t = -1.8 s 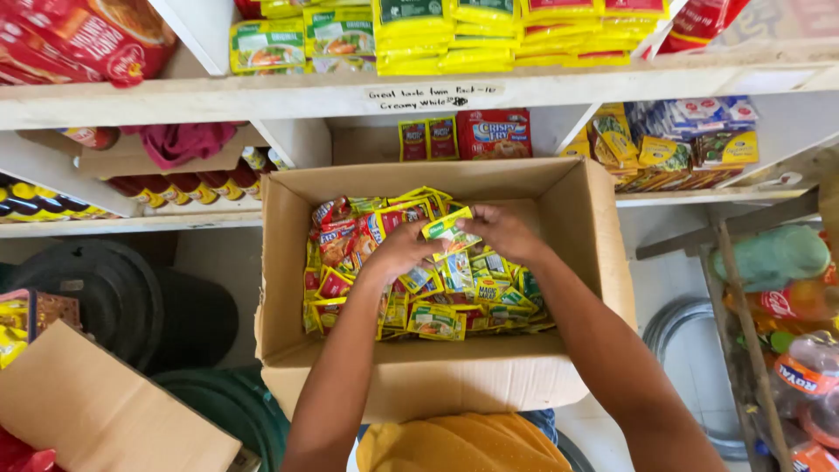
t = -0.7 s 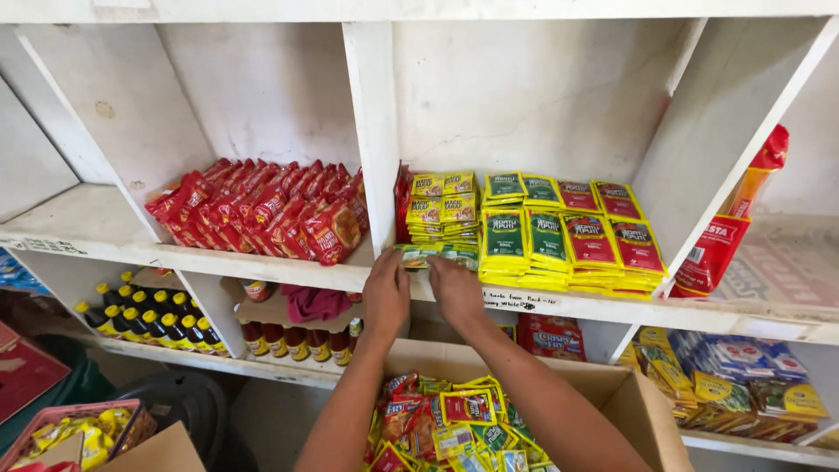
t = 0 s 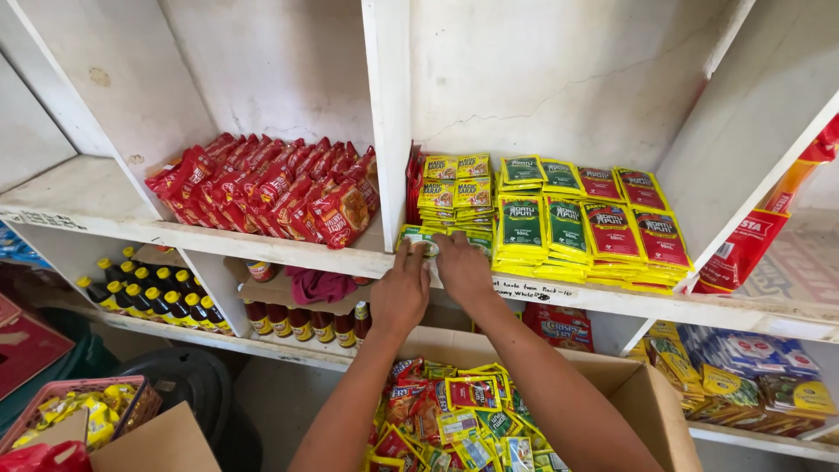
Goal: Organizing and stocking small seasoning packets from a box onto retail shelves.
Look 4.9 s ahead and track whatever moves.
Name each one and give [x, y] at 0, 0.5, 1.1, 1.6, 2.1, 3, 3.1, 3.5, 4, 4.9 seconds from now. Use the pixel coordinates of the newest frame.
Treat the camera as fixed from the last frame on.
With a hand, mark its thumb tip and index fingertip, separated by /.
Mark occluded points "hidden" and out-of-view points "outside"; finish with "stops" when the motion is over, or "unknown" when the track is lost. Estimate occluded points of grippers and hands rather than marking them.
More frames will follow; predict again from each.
yellow and pale blue Knorr packet: hidden hidden hidden hidden hidden hidden hidden hidden outside [540, 421]
left hand: [426, 267]/[420, 245] [435, 264]/[425, 243] [443, 262]/[454, 238] [461, 261]/[460, 256] [553, 449]/[548, 447] [543, 461]/[543, 463] [544, 462]/[544, 466] [545, 441]/[552, 470] [518, 444]/[511, 457] [535, 425]/[531, 427]
right hand: [442, 257]/[437, 240] [457, 295]/[448, 283] [515, 428]/[515, 426] [516, 442]/[514, 438] [548, 452]/[561, 456] outside/[574, 467] outside/[576, 467] outside outside/[534, 457] [549, 418]/[542, 413]

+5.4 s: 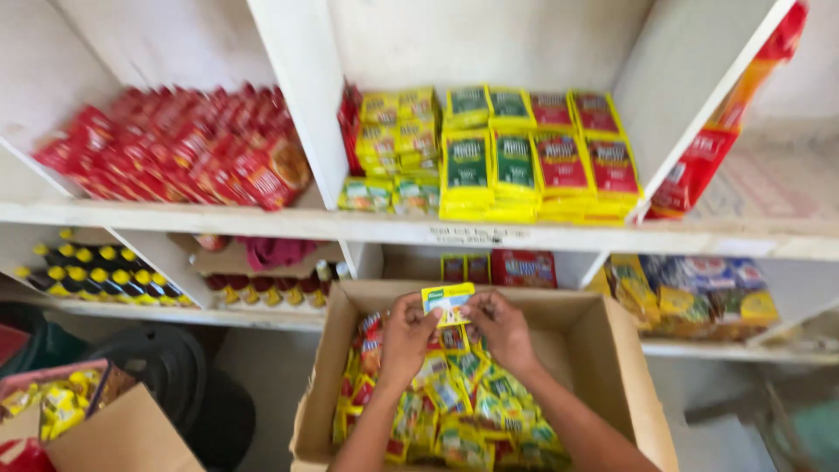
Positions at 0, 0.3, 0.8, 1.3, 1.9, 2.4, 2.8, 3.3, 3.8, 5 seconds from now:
yellow and pale blue Knorr packet: [448, 303] [404, 223] [413, 185] [412, 177] [416, 184] [418, 189] [408, 183] stops
yellow and pale blue Knorr packet: hidden hidden hidden hidden hidden hidden hidden [460, 391] [467, 367] [425, 287]
left hand: [438, 313]/[429, 301] [394, 237]/[386, 228] [398, 205]/[395, 195] [395, 202]/[393, 189] [404, 205]/[401, 188] [405, 207]/[402, 188] [447, 331]/[446, 324] [442, 390]/[434, 380] [461, 381]/[451, 367] [414, 302]/[412, 312]
right hand: [466, 313]/[470, 311] [421, 247]/[423, 227] [418, 224]/[420, 206] [407, 231]/[409, 199] [409, 236]/[416, 199] [414, 242]/[418, 202] [472, 355]/[468, 351] [475, 403]/[459, 377] [479, 368]/[479, 373] [444, 292]/[441, 293]

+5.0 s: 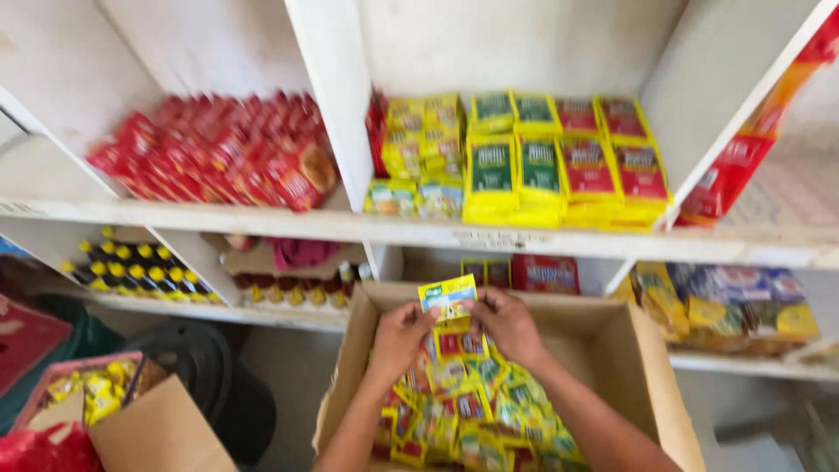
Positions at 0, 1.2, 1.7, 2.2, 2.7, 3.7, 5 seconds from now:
yellow and pale blue Knorr packet: [447, 298] [379, 183] stops
left hand: [435, 312]/[433, 322] [383, 229]/[376, 196] [382, 230]/[377, 193] [385, 236]/[379, 194] [398, 251]/[394, 231] [456, 381]/[451, 364] [456, 347]/[457, 340]
right hand: [466, 303]/[462, 304] [391, 201]/[396, 201] [409, 201]/[407, 189] [410, 201]/[411, 179] [422, 245]/[423, 233] [478, 386]/[477, 382] [470, 339]/[468, 333]

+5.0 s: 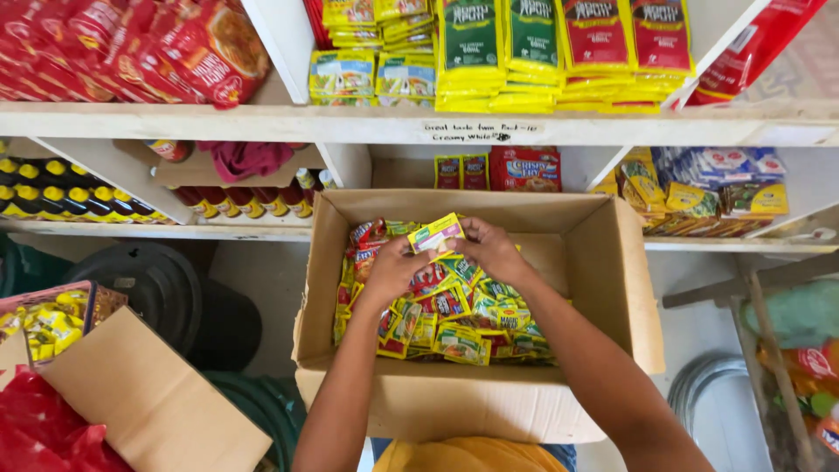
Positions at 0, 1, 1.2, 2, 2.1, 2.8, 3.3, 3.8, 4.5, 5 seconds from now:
yellow and purple Knorr packet: [437, 236] [376, 62] [396, 54] [404, 56] [402, 53] [409, 60] [410, 59] [420, 85] stops
left hand: [434, 254]/[434, 246] [368, 82]/[371, 56] [374, 77]/[377, 50] [391, 84]/[389, 66] [394, 83]/[389, 61] [392, 85]/[379, 60] [388, 91]/[384, 53] [362, 76]/[355, 33] [412, 87]/[405, 59] [414, 87]/[404, 68]
right hand: [449, 245]/[446, 238] [407, 89]/[405, 69] [407, 101]/[406, 74] [401, 116]/[406, 77] [398, 115]/[404, 73] [400, 132]/[410, 79] [401, 136]/[408, 82] [439, 242]/[440, 215] [440, 287]/[442, 279] [437, 297]/[435, 283]

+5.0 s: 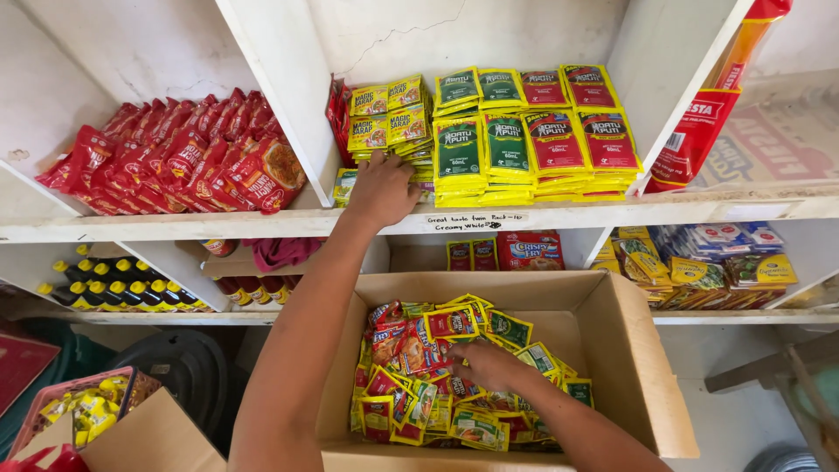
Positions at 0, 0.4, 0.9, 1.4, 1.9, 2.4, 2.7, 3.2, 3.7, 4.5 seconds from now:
yellow and pale blue Knorr packet: [349, 186] [349, 186] [349, 186] [370, 188] [375, 192] [374, 191] [361, 194] stops
left hand: [416, 189]/[408, 176] [417, 189]/[409, 183] [408, 180]/[408, 172] [359, 179]/[362, 178] [360, 187]/[365, 183] [360, 189]/[365, 184] [394, 223]/[396, 213] [454, 353]/[455, 351] [465, 373]/[466, 360] [470, 338]/[467, 334]
right hand: [451, 370]/[449, 358] [450, 374]/[446, 358] [451, 378]/[449, 364] [453, 382]/[450, 369] [458, 383]/[453, 371] [458, 383]/[455, 373] [459, 363]/[456, 355] [483, 349]/[483, 349] [482, 359]/[488, 362] [473, 333]/[469, 327]

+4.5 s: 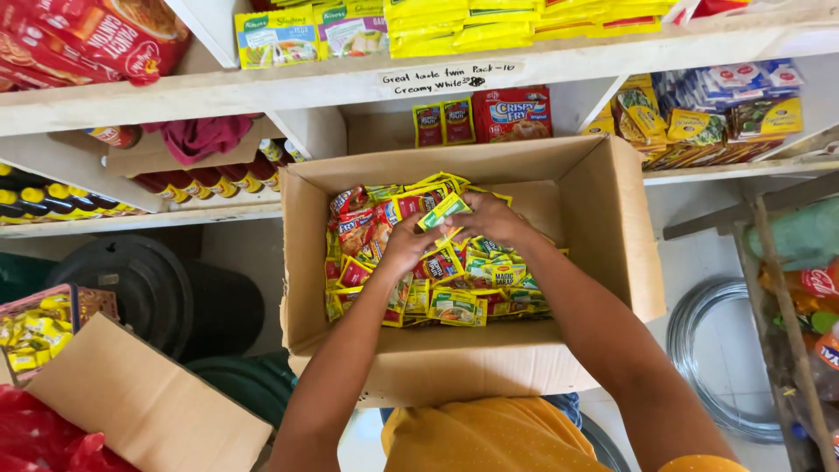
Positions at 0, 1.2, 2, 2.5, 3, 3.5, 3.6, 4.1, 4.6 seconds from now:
yellow-green Knorr seasoning packet: [443, 214] [290, 17] [264, 2] outside outside [283, 31] stops
left hand: [444, 225]/[440, 220] [260, 28]/[240, 18] [243, 36]/[230, 7] [242, 33]/[221, 1] [256, 51]/[239, 23] [421, 182]/[420, 177] [440, 196]/[441, 193] [459, 241]/[455, 240] [467, 250]/[464, 244]
right hand: [448, 221]/[443, 214] [314, 39]/[313, 9] [276, 32]/[291, 10] [270, 27]/outside [288, 23]/outside [436, 198]/[434, 195] [454, 205]/[452, 199] [480, 217]/[480, 214] [486, 252]/[483, 248]

